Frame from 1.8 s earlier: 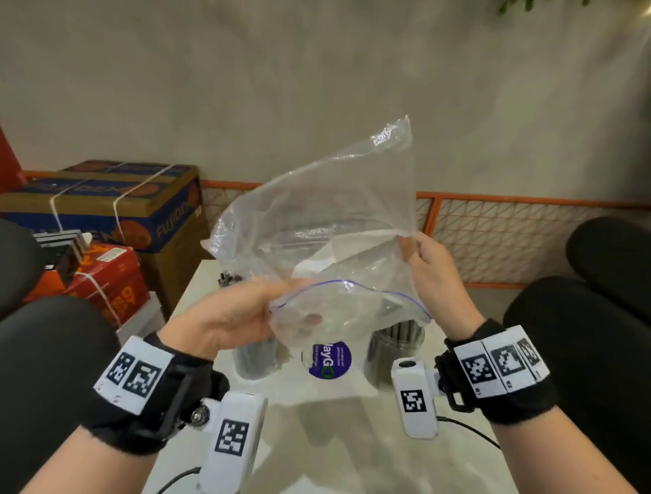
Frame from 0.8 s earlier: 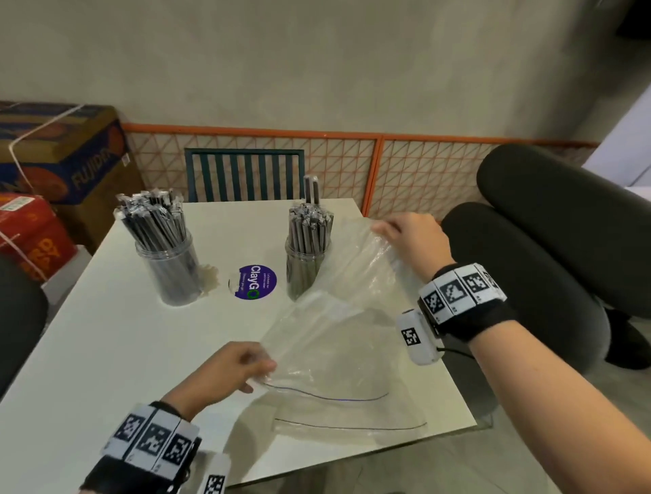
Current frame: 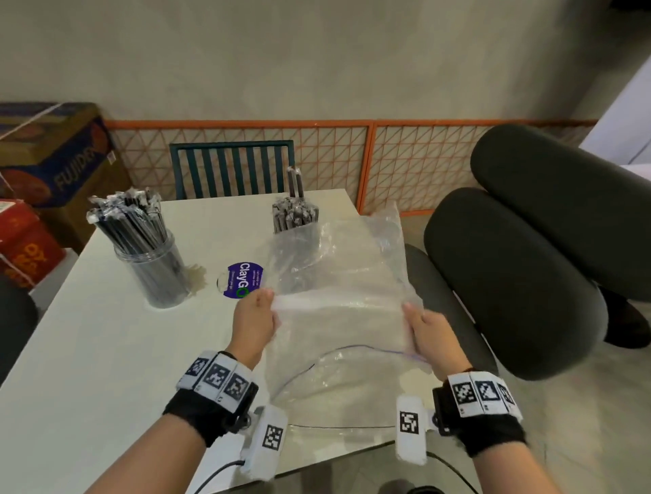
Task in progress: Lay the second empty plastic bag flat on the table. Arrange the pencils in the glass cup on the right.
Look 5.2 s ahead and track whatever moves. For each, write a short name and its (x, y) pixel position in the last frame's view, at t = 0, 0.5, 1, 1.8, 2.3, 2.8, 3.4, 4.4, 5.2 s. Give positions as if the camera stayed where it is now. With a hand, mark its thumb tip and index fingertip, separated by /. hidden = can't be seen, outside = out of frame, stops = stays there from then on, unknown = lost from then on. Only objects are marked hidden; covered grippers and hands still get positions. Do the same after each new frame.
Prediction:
clear plastic zip bag: (341, 306) (346, 357) (336, 373) (326, 358) stops
left hand: (269, 290)/(277, 303) (319, 380)/(322, 299) (319, 422)/(332, 343) (292, 209)/(278, 179) (293, 216)/(298, 189) (290, 179)/(303, 179) (285, 232)/(288, 195) (293, 242)/(297, 202) (288, 238)/(266, 205)
right hand: (405, 302)/(408, 338) (359, 361)/(375, 293) (359, 417)/(339, 340) (274, 235)/(320, 202) (283, 222)/(304, 196) (285, 243)/(322, 203) (294, 226)/(325, 199) (273, 241)/(311, 208) (301, 259)/(313, 218)

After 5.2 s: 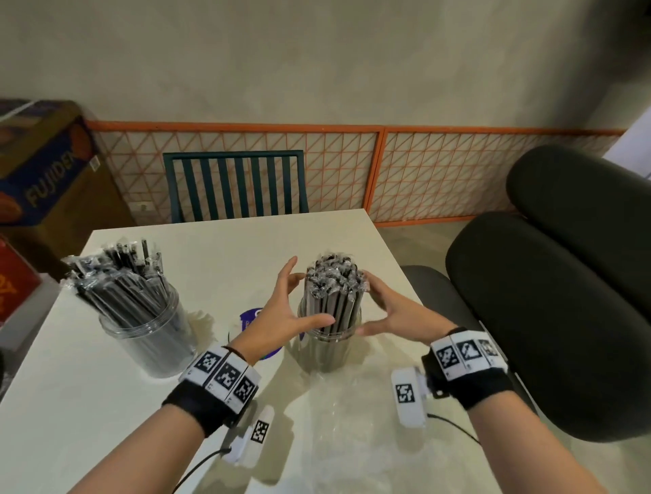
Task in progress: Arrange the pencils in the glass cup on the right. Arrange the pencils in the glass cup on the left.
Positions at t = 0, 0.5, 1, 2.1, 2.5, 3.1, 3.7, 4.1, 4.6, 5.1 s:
bunch of wrapped dark pencils: (127, 297) (127, 297) (127, 297) (127, 297) (127, 297) (127, 297) (127, 297) (137, 294) (158, 286) (160, 297)
left hand: (337, 314)/(297, 257) (348, 291)/(312, 257) (334, 323)/(296, 262) (342, 304)/(324, 253) (350, 316)/(314, 261) (341, 312)/(308, 266) (240, 387)/(221, 361) (124, 324)/(66, 294) (152, 296)/(137, 248) (141, 306)/(141, 256)
right hand: (348, 334)/(354, 271) (334, 303)/(327, 257) (347, 331)/(348, 269) (339, 298)/(361, 257) (338, 323)/(359, 267) (343, 323)/(363, 266) (345, 381)/(332, 365) (134, 322)/(172, 251) (122, 300)/(141, 265) (143, 299)/(142, 265)

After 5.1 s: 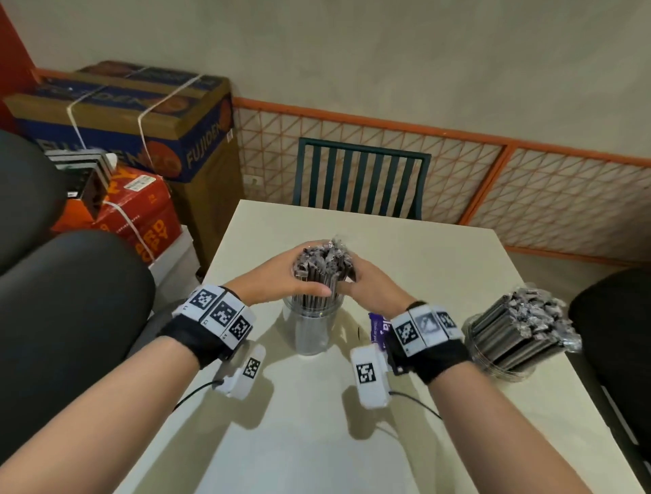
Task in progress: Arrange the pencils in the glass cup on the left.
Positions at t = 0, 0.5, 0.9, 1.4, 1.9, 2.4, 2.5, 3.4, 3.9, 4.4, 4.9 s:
bunch of wrapped dark pencils: (319, 280) (315, 269) (317, 280) (318, 275) (318, 275) (317, 287) (317, 283) (312, 297) (310, 297) (311, 295) (312, 290)
left hand: (332, 291)/(332, 243) (324, 258)/(326, 231) (332, 290)/(331, 256) (325, 281)/(327, 242) (327, 282)/(331, 247) (321, 288)/(322, 257) (316, 287)/(323, 251) (312, 306)/(318, 270) (312, 312)/(311, 259) (322, 310)/(321, 255) (321, 290)/(317, 254)
right hand: (327, 283)/(325, 250) (314, 270)/(318, 231) (320, 285)/(341, 243) (324, 283)/(323, 245) (320, 285)/(322, 246) (321, 290)/(323, 254) (325, 286)/(320, 248) (324, 306)/(317, 265) (321, 316)/(322, 262) (327, 312)/(319, 254) (319, 291)/(325, 257)

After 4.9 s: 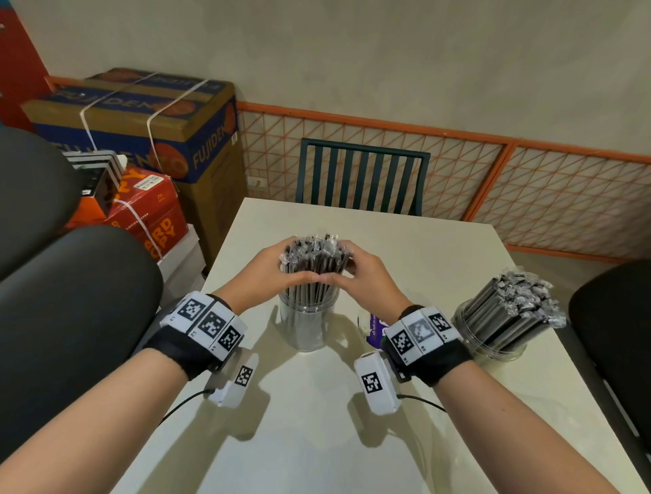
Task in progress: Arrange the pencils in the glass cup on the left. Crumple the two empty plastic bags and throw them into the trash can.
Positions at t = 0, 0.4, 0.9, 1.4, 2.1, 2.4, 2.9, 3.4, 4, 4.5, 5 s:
clear plastic zip bag: hidden hidden (499, 473) (499, 473) (456, 448) (462, 439) (456, 445) (418, 422) (408, 356) (426, 351) (406, 360)
clear plastic zip bag: hidden hidden hidden hidden outside outside outside outside (506, 448) (531, 445) (487, 441)
left hand: (320, 273)/(316, 241) (317, 295)/(312, 246) (301, 297)/(289, 245) (294, 347)/(283, 328) outside/(455, 478) (483, 492)/(497, 471) outside (459, 491)/(427, 438) (540, 467)/(467, 407) (517, 439)/(523, 425) (485, 415)/(456, 389)
right hand: (317, 274)/(323, 244) (317, 302)/(322, 254) (343, 299)/(350, 250) (407, 326)/(404, 272) outside outside/(598, 476) outside outside/(535, 492) outside/(517, 455) (590, 417)/(506, 402) (532, 469)/(455, 406)

